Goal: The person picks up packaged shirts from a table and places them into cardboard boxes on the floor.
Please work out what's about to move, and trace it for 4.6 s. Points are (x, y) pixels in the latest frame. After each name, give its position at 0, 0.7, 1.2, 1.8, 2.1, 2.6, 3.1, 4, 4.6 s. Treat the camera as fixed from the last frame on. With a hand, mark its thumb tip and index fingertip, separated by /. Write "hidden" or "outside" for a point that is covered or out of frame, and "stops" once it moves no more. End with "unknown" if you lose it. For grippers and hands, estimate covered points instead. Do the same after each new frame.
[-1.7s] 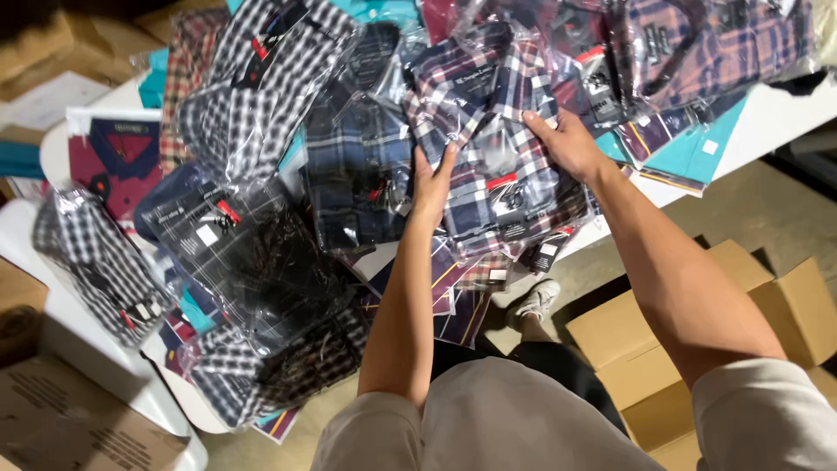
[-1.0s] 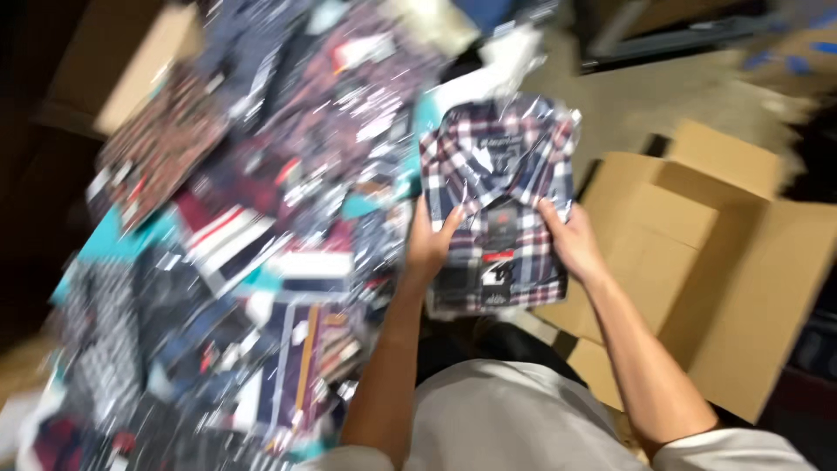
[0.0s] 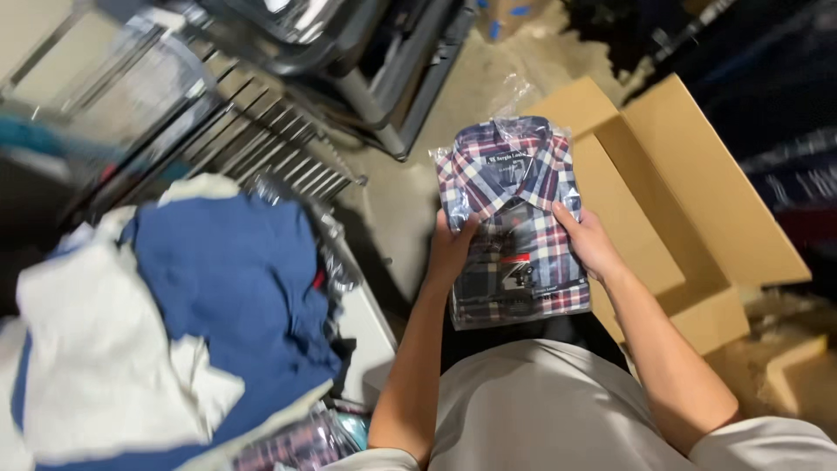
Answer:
packaged navy, white and red plaid shirt: (513, 222) (616, 182) (589, 179) (574, 178) (568, 174) (575, 165) stops
packaged pink and purple plaid shirt: (294, 447) (294, 447) (294, 447) (294, 447) (294, 447) (294, 447) (294, 447) (294, 447) outside
left hand: (478, 211)/(459, 204) (631, 146)/(599, 135) (586, 164)/(568, 148) (562, 172)/(561, 151) (564, 175)/(568, 159) (567, 140)/(552, 141) (649, 160)/(643, 169) outside outside
right hand: (548, 199)/(545, 212) (650, 192)/(639, 207) (615, 200)/(608, 206) (589, 186)/(588, 189) (573, 186)/(579, 189) (563, 218)/(556, 220) (582, 257)/(584, 255) outside outside

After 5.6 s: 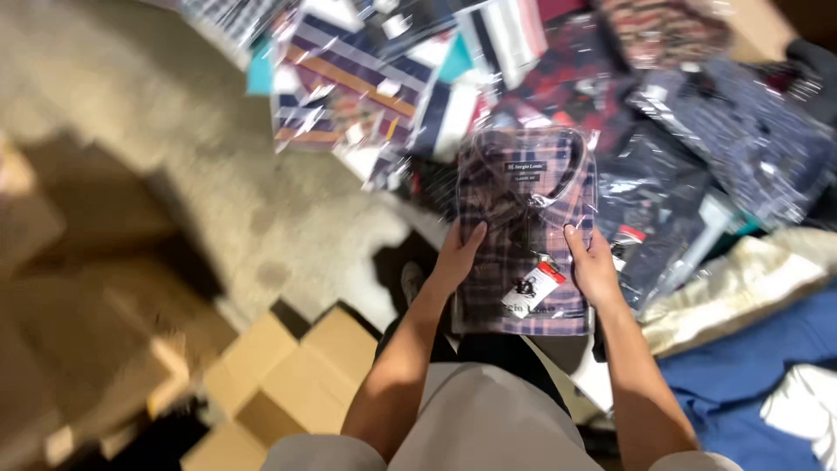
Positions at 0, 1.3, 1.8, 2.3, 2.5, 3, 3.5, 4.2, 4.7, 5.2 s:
packaged pink and purple plaid shirt: (526, 232) outside outside outside (377, 457) outside outside outside outside hidden
packaged teal polo shirt: (535, 277) (535, 277) (535, 277) (535, 277) (535, 277) (535, 277) (535, 277) (535, 277) (537, 280) (587, 295)
left hand: (484, 223)/(476, 207) outside outside outside (388, 466)/outside outside outside (385, 464)/(384, 443) (477, 342)/(473, 332) (442, 312)/(463, 308)
right hand: (565, 224)/(562, 227) outside outside (356, 455)/(357, 448) (363, 439)/(361, 440) (373, 457)/(357, 442) (381, 469)/(368, 436) (465, 390)/(457, 375) (548, 286)/(551, 291) (598, 302)/(595, 301)

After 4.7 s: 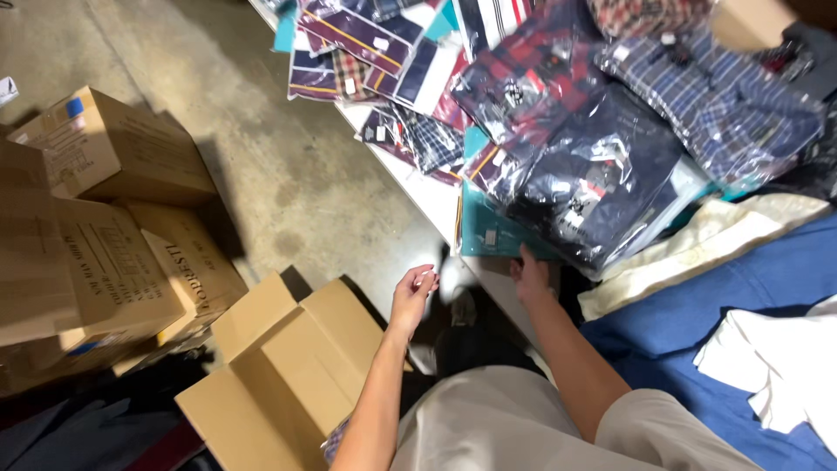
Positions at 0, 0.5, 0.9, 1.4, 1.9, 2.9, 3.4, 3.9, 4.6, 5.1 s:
packaged teal polo shirt: (500, 225) (520, 213) (335, 270) (92, 218) (18, 64) outside outside outside outside outside
left hand: (433, 274)/(433, 267) (403, 241)/(427, 245) (316, 252)/(335, 248) (132, 260)/(124, 245) (29, 113)/(46, 122) outside outside outside outside outside
right hand: (519, 242)/(527, 254) (550, 243)/(550, 245) (390, 268)/(382, 259) (219, 180)/(231, 168) (167, 45)/(188, 61) outside outside outside outside outside

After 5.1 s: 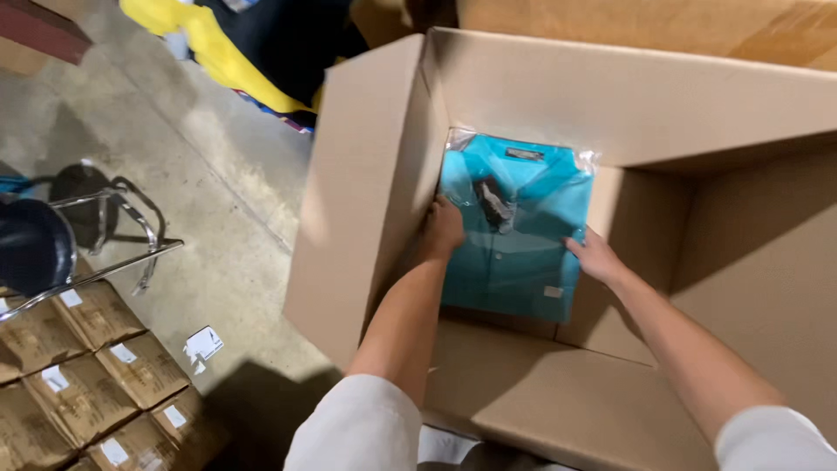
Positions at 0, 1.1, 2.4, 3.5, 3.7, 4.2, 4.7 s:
packaged teal polo shirt: (513, 225) (546, 267) (546, 267) hidden hidden hidden hidden
left hand: (466, 231)/(437, 199) (788, 302)/(813, 309) outside outside outside outside outside
right hand: (562, 237)/(564, 224) outside outside outside outside outside outside

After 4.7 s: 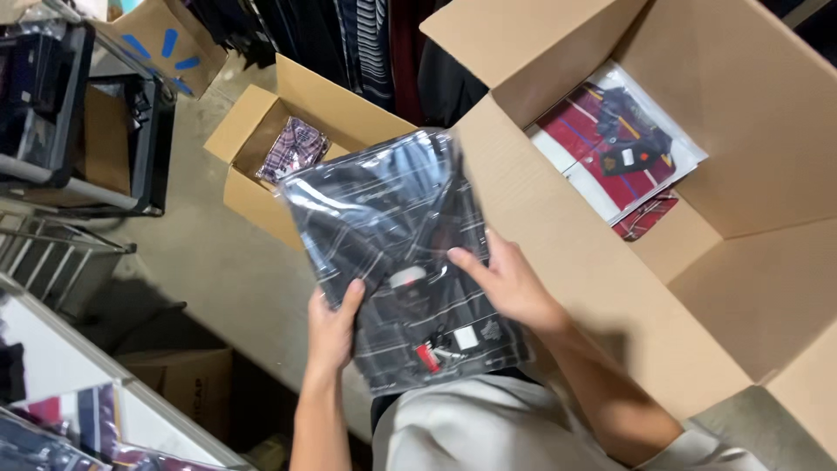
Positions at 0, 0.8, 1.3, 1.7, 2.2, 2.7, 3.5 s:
packaged black windowpane check shirt: (405, 262) (337, 252) (207, 320) (91, 319) (113, 214) (177, 153) (316, 171)
left hand: (359, 275)/(350, 282) (289, 252)/(289, 261) (153, 342)/(167, 346) (17, 334)/(32, 356) (47, 210)/(54, 221) (132, 127)/(134, 136) (292, 156)/(292, 158)
right hand: (458, 251)/(461, 250) (334, 218)/(356, 216) (191, 287)/(217, 282) (103, 284)/(122, 285) (127, 192)/(152, 196) (194, 139)/(226, 157) (330, 181)/(337, 180)

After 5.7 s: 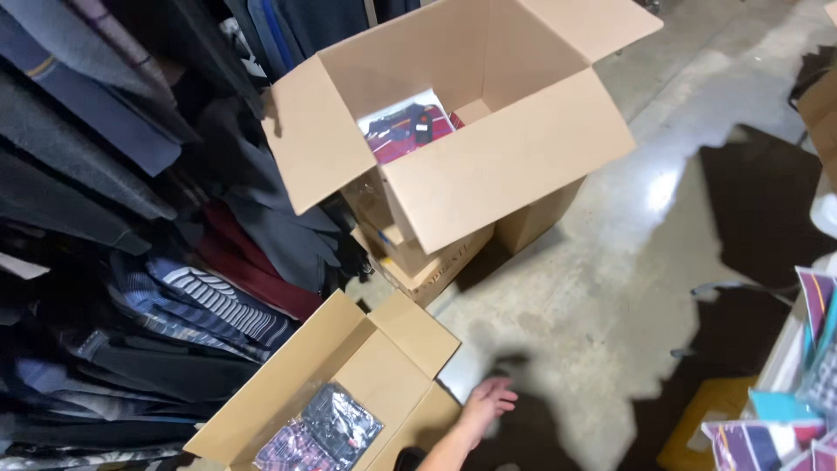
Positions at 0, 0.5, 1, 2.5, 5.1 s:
packaged black and white gingham shirt: hidden hidden hidden outside (568, 192)
left hand: (502, 382)/(511, 382) (610, 286)/(616, 294) (636, 271)/(637, 278) (766, 293)/(755, 305) (560, 245)/(549, 240)

